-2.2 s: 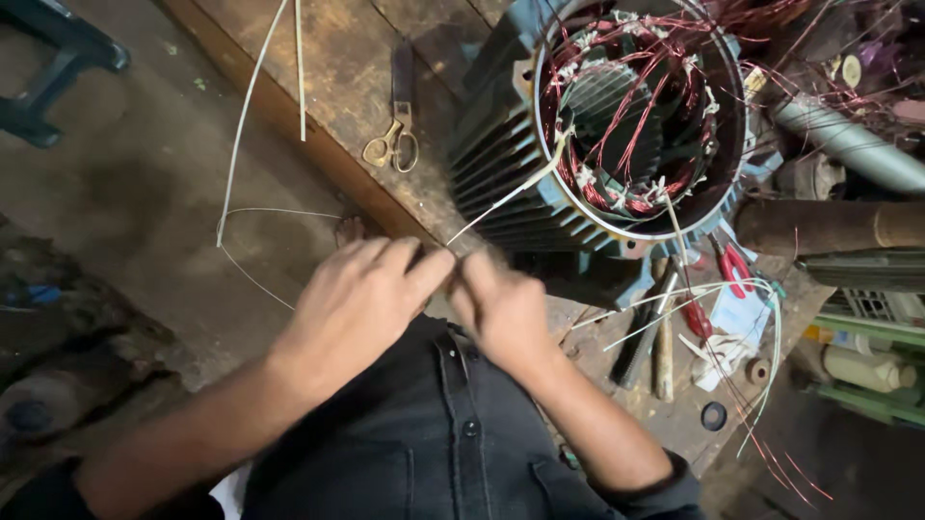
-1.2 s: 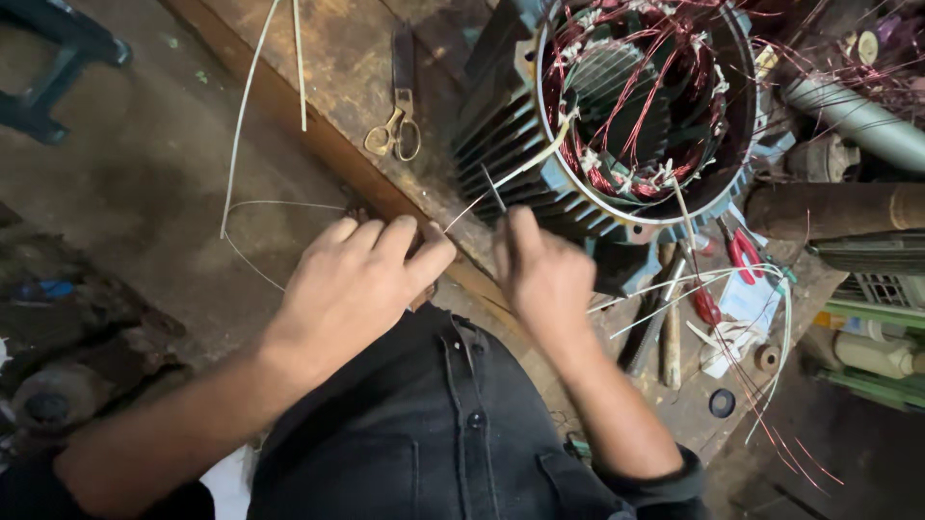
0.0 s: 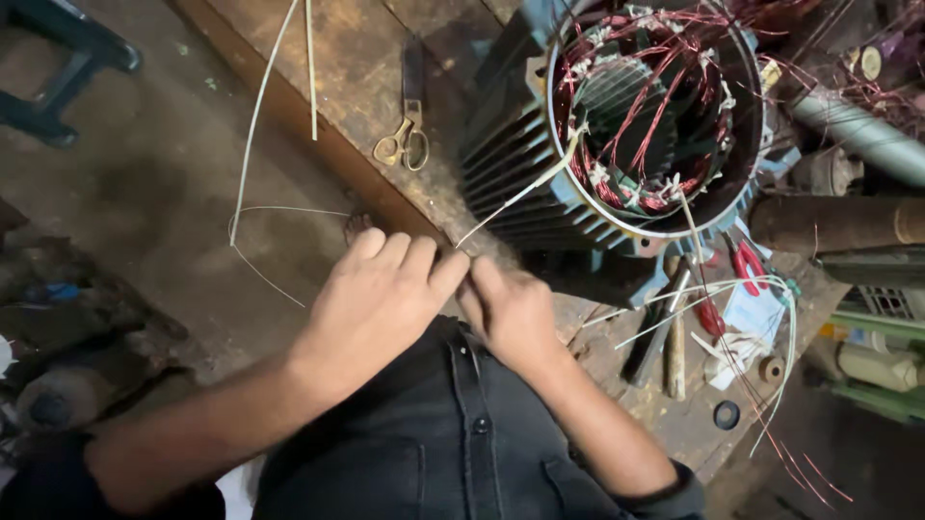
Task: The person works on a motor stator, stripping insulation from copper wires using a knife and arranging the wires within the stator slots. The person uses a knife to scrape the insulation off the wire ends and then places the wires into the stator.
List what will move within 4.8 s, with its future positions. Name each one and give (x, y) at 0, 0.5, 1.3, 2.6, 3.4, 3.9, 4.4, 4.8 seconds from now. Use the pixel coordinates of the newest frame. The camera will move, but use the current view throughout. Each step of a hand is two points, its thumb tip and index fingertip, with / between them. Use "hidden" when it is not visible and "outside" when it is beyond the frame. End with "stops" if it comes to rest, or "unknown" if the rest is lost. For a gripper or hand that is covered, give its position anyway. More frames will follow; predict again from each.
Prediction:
dark flat knife blade: (460, 267) (567, 207) (465, 265) (479, 266) (518, 227) (483, 228) (470, 241) (460, 252)
copper wire lead with white sleeve: (509, 202) (505, 182) (507, 202) (517, 196) (514, 188) (510, 195) stops
left hand: (427, 283)/(442, 261) (439, 255)/(454, 243) (426, 293)/(436, 262) (439, 271)/(448, 240) (446, 255)/(448, 249) (437, 296)/(448, 257) (435, 273)/(454, 241) (442, 287)/(449, 248)
right hand: (478, 269)/(496, 264) (534, 245)/(554, 256) (474, 267)/(489, 256) (498, 257)/(520, 261) (501, 255)/(521, 260) (474, 256)/(493, 247) (485, 241)/(506, 244) (477, 268)/(489, 250)

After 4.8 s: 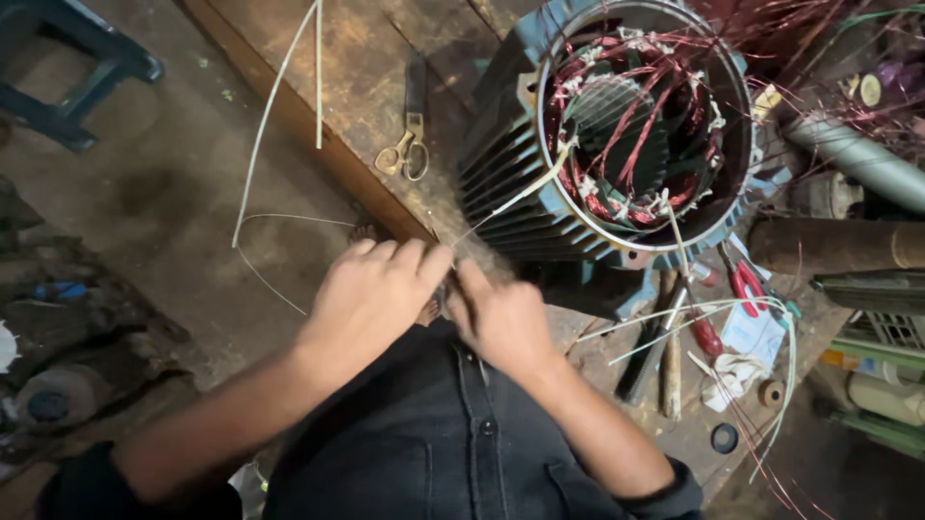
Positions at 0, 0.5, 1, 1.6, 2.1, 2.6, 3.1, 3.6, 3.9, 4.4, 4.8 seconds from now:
dark flat knife blade: (448, 260) hidden hidden (458, 263) (462, 276) (532, 257) (517, 245) (510, 262) (507, 262) (526, 268) (508, 247)
copper wire lead with white sleeve: (499, 209) (498, 208) (503, 213) (507, 216) (505, 214) (512, 215) (515, 214) (506, 227) (522, 196) (494, 207) (473, 190)
left hand: (428, 294)/(436, 256) (424, 296)/(442, 259) (434, 303)/(437, 277) (437, 303)/(441, 270) (438, 302)/(443, 268) (479, 209)/(486, 194) (447, 224)/(437, 211) (450, 190)/(466, 183) (491, 214)/(490, 190) (424, 239)/(439, 224) (377, 237)/(392, 223)
right hand: (465, 276)/(477, 259) (478, 254)/(499, 259) (482, 262)/(500, 265) (482, 274)/(497, 265) (467, 286)/(483, 284) (492, 253)/(482, 237) (465, 240)/(462, 241) (461, 259)/(465, 261) (457, 257)/(462, 255) (491, 273)/(531, 254) (445, 252)/(454, 237)

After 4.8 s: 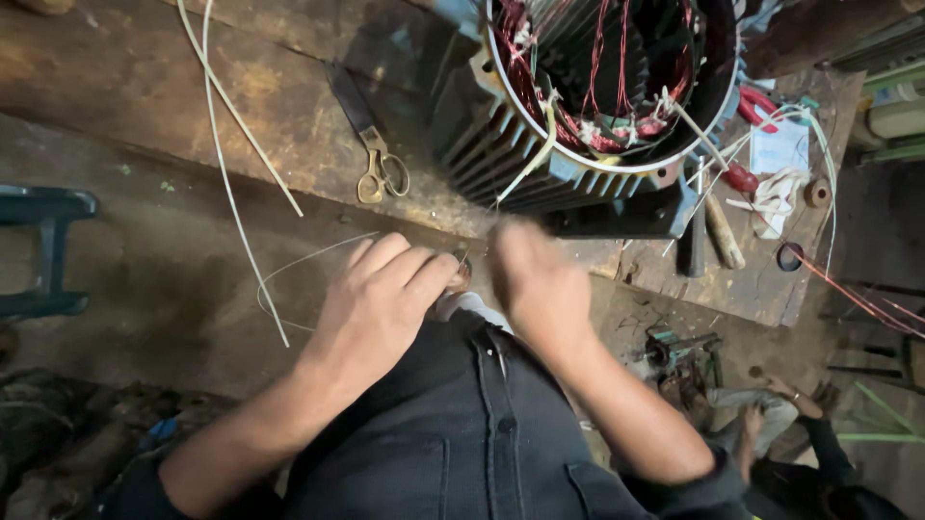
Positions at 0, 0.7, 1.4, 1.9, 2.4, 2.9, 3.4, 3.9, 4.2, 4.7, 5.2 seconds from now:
dark flat knife blade: (550, 218) (504, 199) (446, 261) (478, 240) (513, 217) (484, 231) (458, 244) (446, 239) stops
left hand: (442, 288)/(448, 268) (433, 280)/(433, 271) (399, 275)/(426, 241) (411, 286)/(429, 249) (457, 272)/(470, 259) (407, 275)/(432, 239) (456, 273)/(464, 260) (418, 287)/(439, 252) (424, 287)/(437, 253) (427, 273)/(440, 254) (430, 285)/(434, 263)
right hand: (498, 256)/(500, 240) (506, 251)/(511, 249) (480, 283)/(473, 269) (486, 259)/(493, 249) (512, 256)/(518, 237) (485, 250)/(489, 240) (476, 265)/(487, 248) (475, 258)/(486, 247) (481, 245)/(494, 238) (499, 257)/(501, 233) (475, 259)/(486, 242)

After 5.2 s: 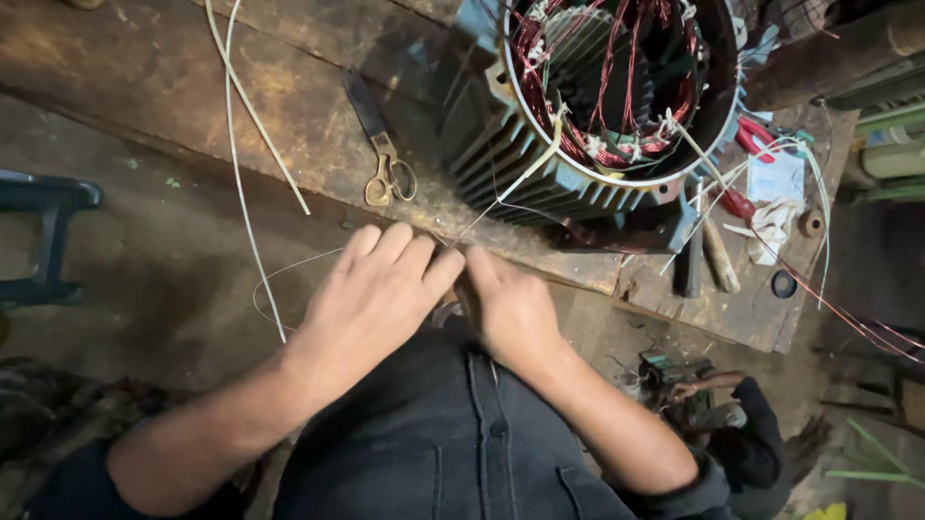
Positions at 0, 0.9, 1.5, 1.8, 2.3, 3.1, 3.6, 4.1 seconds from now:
dark flat knife blade: (449, 248) (477, 222) (496, 205) (530, 211) (598, 225) (457, 258) (523, 250) (592, 242)
copper wire lead with white sleeve: (503, 195) (500, 191) (502, 189) (515, 198) (526, 200) (507, 202) (505, 200) (559, 157)
left hand: (432, 285)/(438, 263) (424, 286)/(441, 255) (411, 278)/(437, 254) (476, 257)/(457, 236) (527, 211)/(538, 206) (441, 289)/(446, 265) (441, 292)/(439, 272) (526, 219)/(551, 181)
right hand: (477, 264)/(488, 248) (480, 257)/(489, 242) (481, 247)/(493, 241) (526, 272)/(528, 254) (588, 246)/(591, 243) (485, 266)/(494, 258) (480, 279)/(489, 272) (592, 262)/(587, 264)

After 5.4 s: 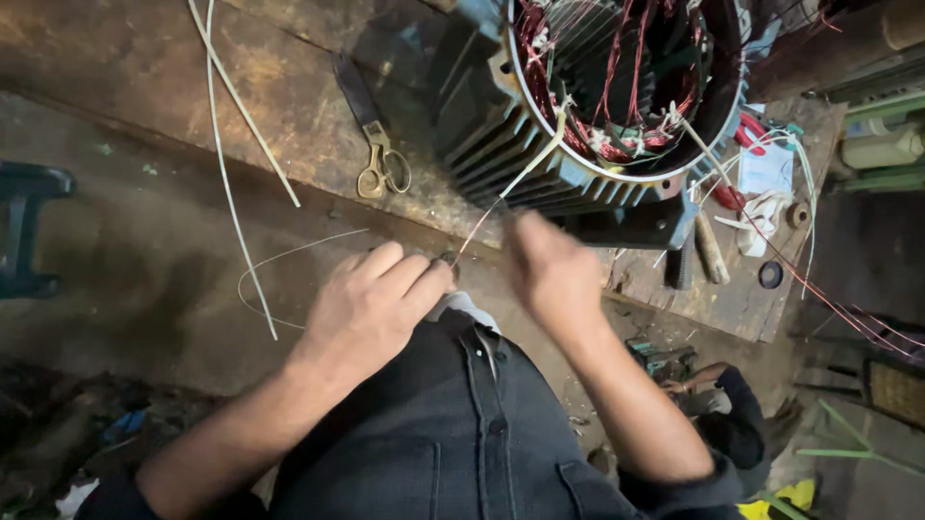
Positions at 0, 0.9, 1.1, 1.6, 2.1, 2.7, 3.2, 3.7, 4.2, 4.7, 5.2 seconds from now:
dark flat knife blade: (506, 211) (498, 207) (499, 193) (492, 234) (449, 243) (485, 223) (446, 240) hidden hidden hidden (543, 221)
left hand: (442, 296)/(444, 276) (420, 287)/(439, 253) (425, 287)/(443, 252) (447, 273)/(450, 266) (425, 282)/(439, 247) (451, 257)/(447, 255) (429, 281)/(432, 257) (437, 281)/(434, 257) (428, 282)/(429, 263) (427, 287)/(440, 260) (423, 256)/(429, 235)
right hand: (492, 256)/(500, 244) (489, 254)/(499, 248) (490, 248)/(499, 241) (490, 262)/(501, 249) (484, 253)/(495, 241) (492, 257)/(502, 245) (481, 249)/(490, 238) (471, 250)/(483, 238) (484, 243)/(499, 242) (477, 252)/(489, 245) (519, 238)/(533, 232)

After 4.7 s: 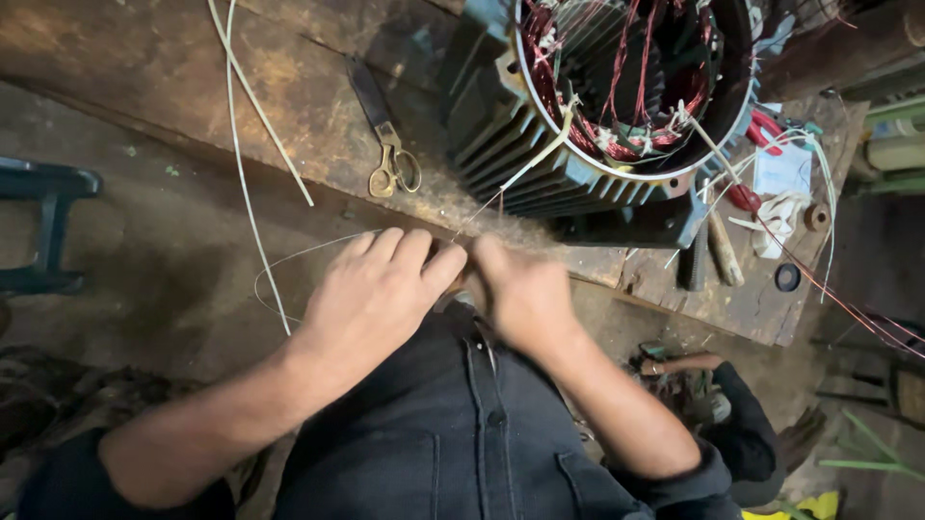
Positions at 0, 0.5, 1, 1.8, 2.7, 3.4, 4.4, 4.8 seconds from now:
dark flat knife blade: hidden (549, 218) (504, 191) (489, 201) (550, 193) (455, 251) hidden hidden
left hand: (435, 282)/(447, 255) (430, 251)/(436, 231) (435, 278)/(446, 253) (414, 270)/(428, 251) (448, 257)/(456, 237) (415, 272)/(432, 251) (430, 285)/(440, 265) (435, 261)/(445, 278)
right hand: (485, 249)/(496, 242) (525, 235)/(539, 229) (482, 236)/(500, 231) (494, 242)/(503, 234) (526, 231)/(540, 231) (466, 256)/(486, 251) (482, 253)/(500, 242) (486, 234)/(507, 236)

